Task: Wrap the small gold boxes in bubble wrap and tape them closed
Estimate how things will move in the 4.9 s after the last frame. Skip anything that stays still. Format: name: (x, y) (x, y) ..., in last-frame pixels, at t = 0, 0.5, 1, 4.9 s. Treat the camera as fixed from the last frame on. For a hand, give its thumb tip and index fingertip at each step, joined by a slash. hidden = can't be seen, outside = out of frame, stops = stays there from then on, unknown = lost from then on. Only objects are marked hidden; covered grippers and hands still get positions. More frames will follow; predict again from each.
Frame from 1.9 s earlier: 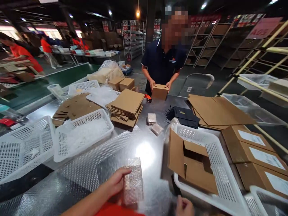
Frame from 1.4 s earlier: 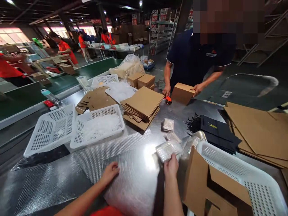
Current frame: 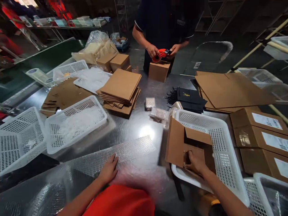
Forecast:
long bubble wrap strip: (94, 165) (83, 171) (72, 175) (73, 168)

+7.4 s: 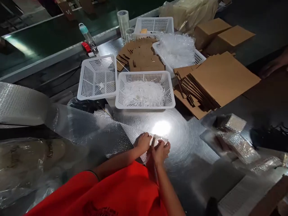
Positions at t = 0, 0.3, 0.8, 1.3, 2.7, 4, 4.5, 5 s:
long bubble wrap strip: (108, 135) (106, 137) (108, 137) (104, 134) (97, 131) stops
black utility knife: (212, 207) (212, 207) (212, 207) (212, 207) (211, 208) (151, 142) (153, 183) (185, 197)
left hand: (148, 142)/(151, 139) (146, 155)/(150, 137) (143, 173)/(150, 166) (142, 152)/(151, 141) (140, 148)/(150, 139) (142, 145)/(152, 137) (142, 148)/(153, 137) (140, 144)/(147, 139)
right hand: (153, 145)/(159, 141) (153, 145)/(158, 141) (154, 146)/(158, 140) (155, 145)/(160, 140) (199, 205)/(209, 208) (149, 146)/(150, 148) (152, 193)/(154, 188) (159, 151)/(162, 148)

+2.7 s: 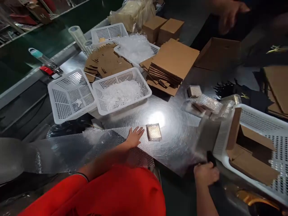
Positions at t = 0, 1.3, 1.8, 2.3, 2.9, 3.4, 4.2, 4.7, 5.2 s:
small gold box: (154, 133) (154, 133) (154, 133) (151, 130) (150, 129) (150, 132) (152, 127) (156, 142) (155, 141)
long bubble wrap strip: (99, 147) (99, 147) (99, 147) (99, 147) (86, 149) (94, 151) stops
black utility knife: (211, 160) (145, 132) (161, 167) (190, 163) stops
yellow tape dispenser: (252, 200) (252, 200) (252, 200) (252, 200) hidden hidden hidden (264, 208) outside
left hand: (140, 143)/(145, 130) (140, 139)/(145, 128) (141, 142)/(146, 127) (138, 139)/(142, 132) (111, 128)/(115, 125) (147, 133)/(148, 133) (154, 130)/(153, 126) (156, 149)/(155, 149) (152, 146)/(153, 145)
right hand: (202, 162)/(209, 160) (146, 136)/(147, 137) (164, 174)/(164, 170) (156, 136)/(157, 133) (151, 135)/(152, 131) (156, 135)/(151, 131) (163, 139)/(161, 136) (239, 193)/(251, 206) (219, 214)/outside

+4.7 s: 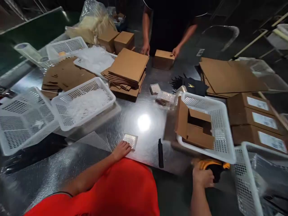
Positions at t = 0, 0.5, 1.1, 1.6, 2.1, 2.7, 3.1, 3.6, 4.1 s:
small gold box: (130, 142) (130, 141) (125, 138) (128, 139) (131, 140) (133, 125) (134, 125) (139, 123) (139, 115)
yellow tape dispenser: (212, 168) (192, 184) (113, 151) (111, 153) (118, 141) (125, 127) (124, 133) (124, 139) (137, 114)
left hand: (130, 148)/(130, 148) (127, 146)/(128, 145) (125, 143)/(125, 146) (127, 145)/(132, 129) (124, 145)/(134, 135) (130, 132)/(136, 119) (132, 130)/(136, 120) (133, 127)/(134, 121) (136, 122)/(141, 109)
right hand: (198, 163)/(209, 170) (186, 187)/(188, 189) (126, 152)/(128, 156) (123, 154)/(125, 157) unknown

